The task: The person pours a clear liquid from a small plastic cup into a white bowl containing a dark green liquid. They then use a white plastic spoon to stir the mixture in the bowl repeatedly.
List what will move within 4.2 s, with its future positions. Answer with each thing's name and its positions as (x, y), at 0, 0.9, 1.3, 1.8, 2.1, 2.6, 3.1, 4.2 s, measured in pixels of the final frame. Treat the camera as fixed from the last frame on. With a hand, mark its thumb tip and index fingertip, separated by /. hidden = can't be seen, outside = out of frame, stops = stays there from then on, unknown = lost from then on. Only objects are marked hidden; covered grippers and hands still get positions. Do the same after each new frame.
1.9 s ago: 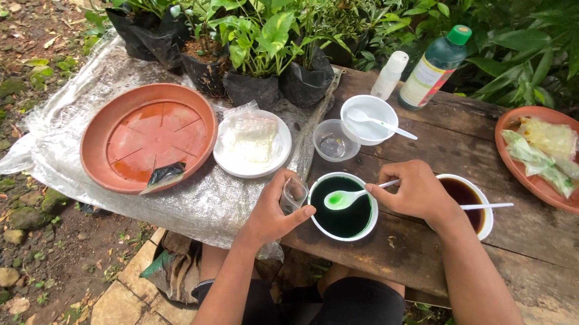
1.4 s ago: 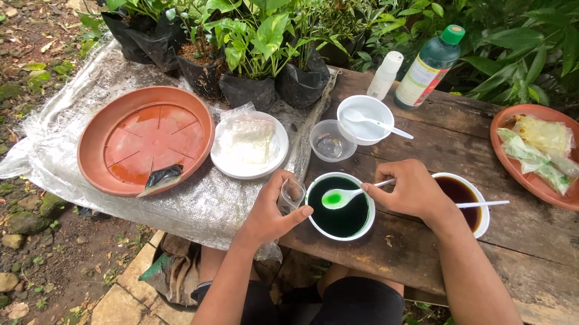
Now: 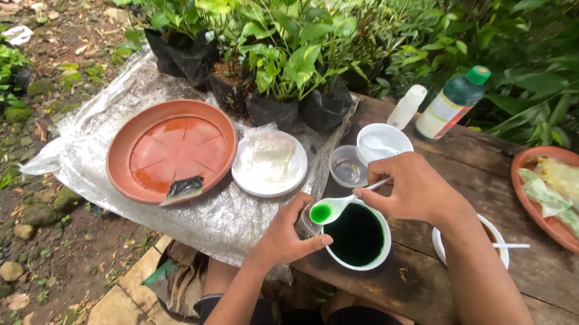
small clear plastic cup: (310, 219) (314, 221) (308, 215) (309, 204) (307, 204) (309, 206) (311, 203) (313, 207)
white plastic spoon: (346, 200) (338, 219) (365, 210) (377, 215) (376, 216) (380, 216) (376, 213) (375, 214)
left hand: (332, 237)/(318, 213) (334, 236)/(317, 214) (330, 232)/(313, 207) (326, 218)/(315, 200) (326, 220)/(311, 198) (329, 222)/(312, 199) (325, 219)/(314, 199) (327, 223)/(317, 199)
right hand: (358, 193)/(380, 196) (343, 223)/(377, 233) (375, 217)/(397, 214) (390, 205)/(410, 213) (389, 205)/(408, 213) (393, 206)/(396, 207) (382, 204)/(392, 208) (383, 201)/(402, 212)

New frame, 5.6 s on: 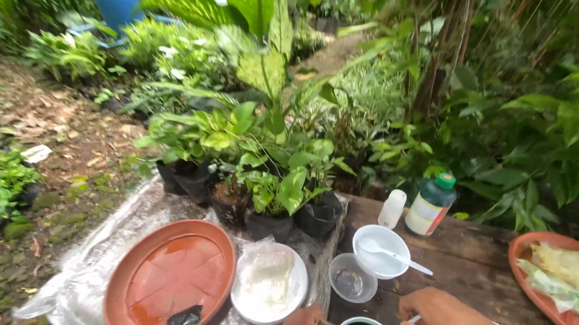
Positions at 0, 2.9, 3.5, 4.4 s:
left hand: (324, 318)/(317, 310) outside outside outside
right hand: outside outside outside/(397, 324) outside

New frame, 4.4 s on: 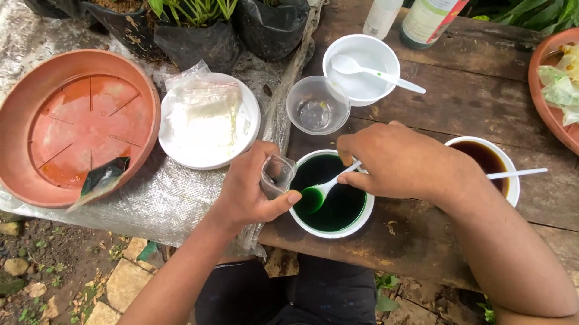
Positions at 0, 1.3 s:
white plastic spoon: (328, 185) (350, 180)
right hand: (341, 179)/(351, 164) (370, 163)/(382, 171)

